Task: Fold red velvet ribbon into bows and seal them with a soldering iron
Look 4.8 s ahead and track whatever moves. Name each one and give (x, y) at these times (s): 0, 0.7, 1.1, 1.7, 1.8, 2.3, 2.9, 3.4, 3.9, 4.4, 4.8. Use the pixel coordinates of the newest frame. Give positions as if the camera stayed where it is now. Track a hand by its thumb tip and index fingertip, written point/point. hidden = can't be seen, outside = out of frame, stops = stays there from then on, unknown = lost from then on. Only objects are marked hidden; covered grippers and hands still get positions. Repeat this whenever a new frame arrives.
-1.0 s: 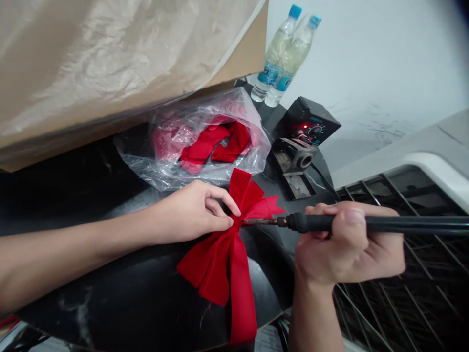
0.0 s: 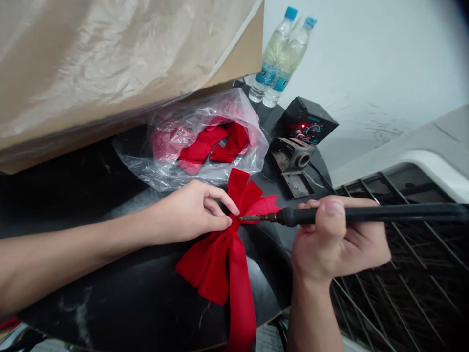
black soldering iron: (312, 216) (309, 216) (307, 216) (307, 217) (307, 217) (321, 221) (314, 226) (310, 226) stops
right hand: (330, 197)/(316, 204) (323, 198)/(308, 204) (318, 198)/(303, 205) (319, 200)/(304, 206) (319, 200)/(305, 206) (339, 204)/(328, 208) (327, 209)/(319, 213) (322, 208)/(310, 214) (316, 207)/(304, 216) (314, 208)/(301, 219) (309, 207)/(300, 218)

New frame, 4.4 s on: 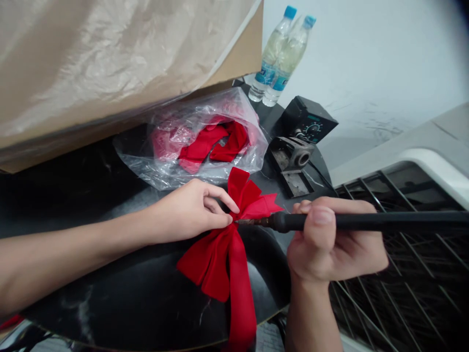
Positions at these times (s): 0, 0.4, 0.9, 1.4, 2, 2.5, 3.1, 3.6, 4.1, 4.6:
red velvet bow: (234, 228) (234, 228) (234, 228) (234, 225) (235, 227) (234, 226) (234, 224) (235, 224) (240, 223) (245, 216)
black soldering iron: (306, 222) (307, 222) (307, 222) (366, 219) (379, 193) (348, 181) (321, 161) stops
left hand: (234, 224)/(237, 217) (234, 224)/(237, 217) (233, 224)/(237, 216) (235, 223)/(235, 213) (235, 222)/(231, 210) (235, 223)/(231, 210) (234, 224)/(230, 209) (234, 226)/(231, 209) (239, 219)/(238, 215) (242, 209)/(246, 206)
right hand: (313, 206)/(300, 217) (308, 205)/(299, 216) (312, 205)/(299, 213) (402, 210)/(380, 214) (413, 198)/(401, 200) (364, 178)/(360, 179) (320, 161)/(323, 158) (312, 165)/(324, 162) (310, 165)/(320, 166) (338, 185)/(326, 211)

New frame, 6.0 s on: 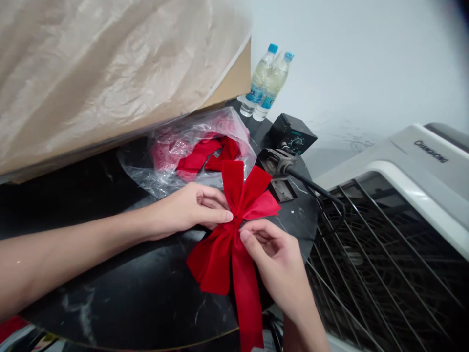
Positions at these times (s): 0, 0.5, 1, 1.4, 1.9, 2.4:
red velvet bow: (236, 224) (235, 227) (239, 227) (241, 225) (241, 232) (243, 235)
left hand: (235, 225)/(232, 217) (235, 234)/(233, 222) (238, 231)/(232, 220) (239, 234)/(233, 221) (239, 242)/(234, 230) (243, 240)/(235, 230)
right hand: (240, 230)/(238, 236) (238, 236)/(237, 241) (242, 231)/(241, 240) (249, 229)/(246, 233) (252, 225)/(246, 236) (253, 227)/(251, 234)

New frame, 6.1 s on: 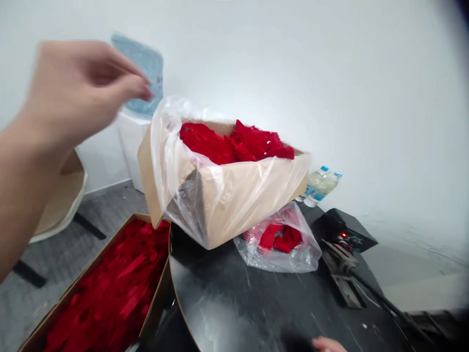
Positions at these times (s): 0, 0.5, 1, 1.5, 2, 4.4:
red velvet bow with silver tie: hidden hidden (307, 101) outside (302, 341) (274, 288)

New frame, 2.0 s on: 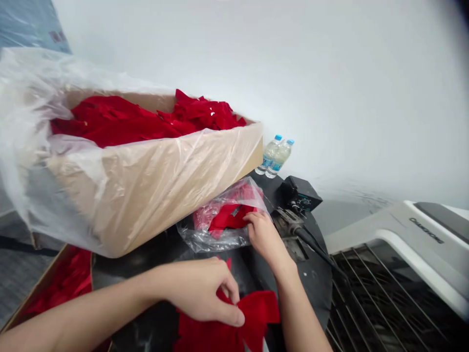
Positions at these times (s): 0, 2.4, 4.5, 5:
red velvet bow with silver tie: (234, 315) (221, 268) stops
left hand: (243, 317)/(234, 314) (198, 207)/(202, 206) unknown
right hand: (239, 221)/(239, 215) (207, 206)/(204, 203) (238, 203)/(228, 191) (228, 214)/(219, 214)

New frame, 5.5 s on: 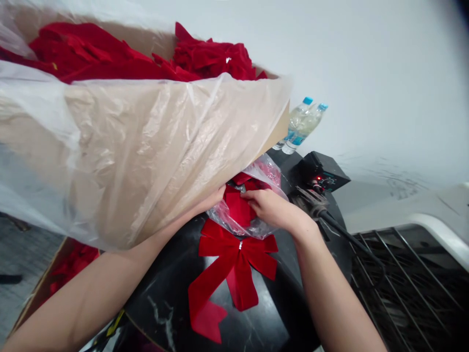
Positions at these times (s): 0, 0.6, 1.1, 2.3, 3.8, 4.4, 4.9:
clear plastic bag of red ribbon pieces: (245, 200) (245, 201) (245, 200) (254, 200) (253, 196) stops
left hand: (225, 180)/(227, 185) (232, 194)/(231, 200) (231, 195)/(234, 200) (233, 207)/(243, 213) (243, 198)/(246, 184) (243, 204)/(248, 198) (242, 205)/(245, 199)
right hand: (252, 200)/(238, 199) (250, 194)/(249, 193) (258, 180)/(251, 184) (262, 185)/(267, 178) (261, 182)/(257, 177) (271, 188)/(261, 185) (277, 190)/(263, 182)

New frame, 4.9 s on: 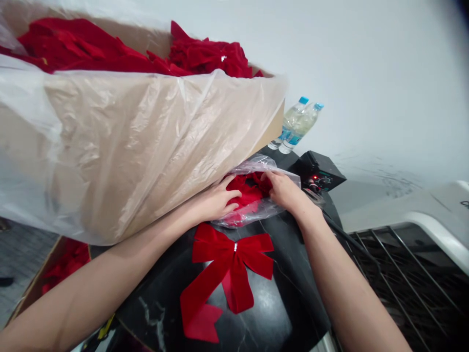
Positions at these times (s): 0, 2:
right hand: (272, 189)/(259, 181) (245, 183)/(237, 176)

